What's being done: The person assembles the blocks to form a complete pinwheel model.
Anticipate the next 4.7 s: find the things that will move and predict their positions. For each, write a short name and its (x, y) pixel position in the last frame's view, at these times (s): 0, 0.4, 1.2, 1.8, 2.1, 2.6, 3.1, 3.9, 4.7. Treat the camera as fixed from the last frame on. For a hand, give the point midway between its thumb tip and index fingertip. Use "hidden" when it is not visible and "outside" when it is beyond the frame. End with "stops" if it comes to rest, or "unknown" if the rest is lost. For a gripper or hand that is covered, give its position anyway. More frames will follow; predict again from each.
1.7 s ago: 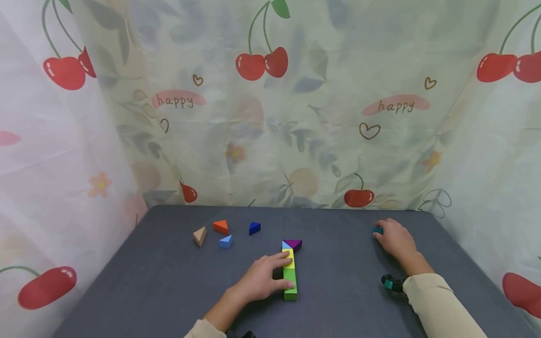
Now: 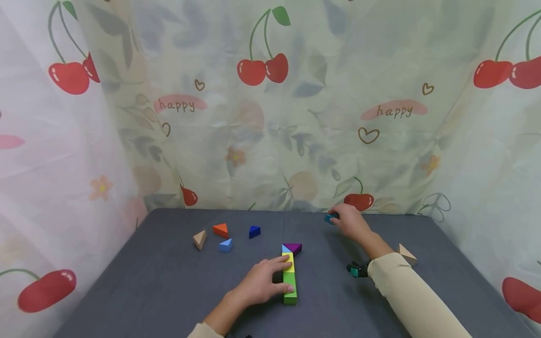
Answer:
small teal triangular block: (329, 219) (313, 218) (293, 234) (290, 238) stops
right hand: (326, 216) (311, 216) (292, 230) (289, 233) (290, 233) (288, 235) (287, 236) (286, 237) (295, 227)

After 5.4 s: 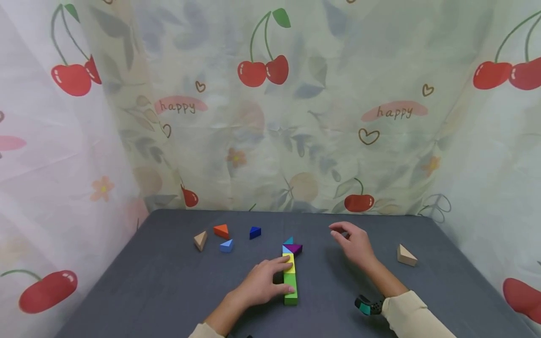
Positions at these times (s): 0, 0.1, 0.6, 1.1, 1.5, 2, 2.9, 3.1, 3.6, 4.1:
natural wood triangular block: (406, 255) (406, 255) (406, 255) (405, 253) (404, 251) (403, 249) (398, 247) (394, 243) (374, 231) (354, 220)
right hand: (328, 228) (333, 229) (358, 233) (380, 234) (387, 238) (395, 243) (390, 243) (385, 239) (368, 227) (350, 217)

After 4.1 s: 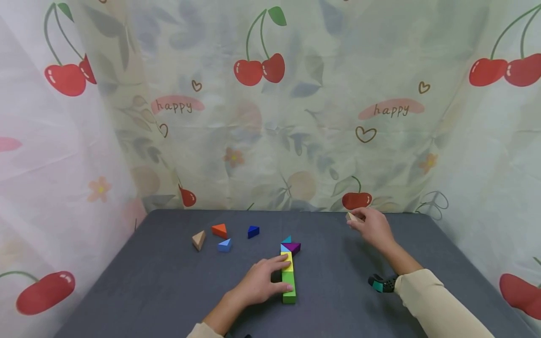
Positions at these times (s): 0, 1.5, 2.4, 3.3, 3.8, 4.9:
natural wood triangular block: (352, 218) (301, 215) (280, 226) (282, 230) (281, 231) (284, 234)
right hand: (348, 215) (298, 213) (280, 223) (285, 224) stops

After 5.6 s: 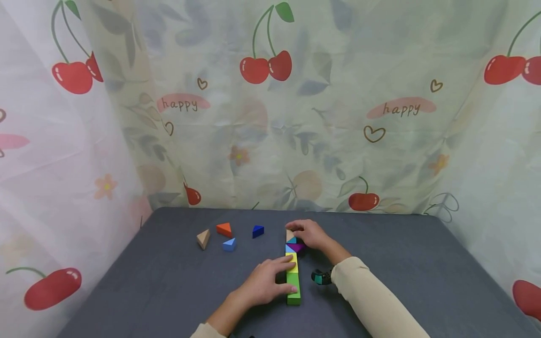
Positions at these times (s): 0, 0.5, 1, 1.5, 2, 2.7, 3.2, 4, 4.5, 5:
right hand: (289, 228) (291, 230) (292, 231) (292, 231) (292, 230) (292, 230) (297, 227) (308, 242) (306, 258) (296, 262)

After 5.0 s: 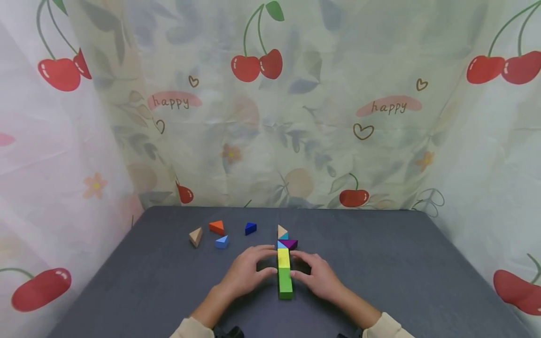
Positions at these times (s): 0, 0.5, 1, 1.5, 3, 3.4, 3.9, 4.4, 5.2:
dark blue triangular block: (250, 228) (250, 228) (250, 228) (250, 227) (252, 223) (251, 237) (244, 242) (242, 239) (247, 241)
left hand: (278, 257) (263, 243) (254, 227) (255, 223) (255, 219) (257, 223) (255, 228) (247, 235) (251, 234)

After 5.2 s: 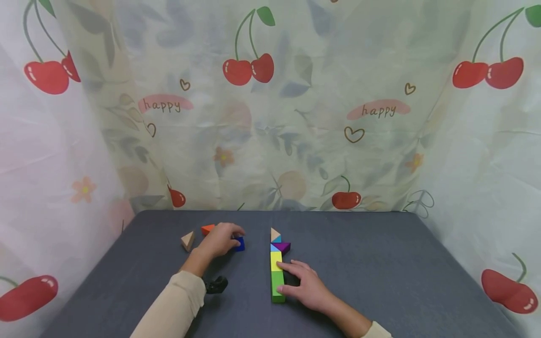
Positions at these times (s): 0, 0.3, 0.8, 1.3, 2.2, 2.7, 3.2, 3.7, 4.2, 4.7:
dark blue triangular block: (240, 244) (248, 241) (254, 241) (256, 240) (265, 240) stops
left hand: (244, 237) (251, 234) (254, 235) (256, 235) (265, 235) (267, 235) (267, 235) (265, 236) (259, 234) (247, 227)

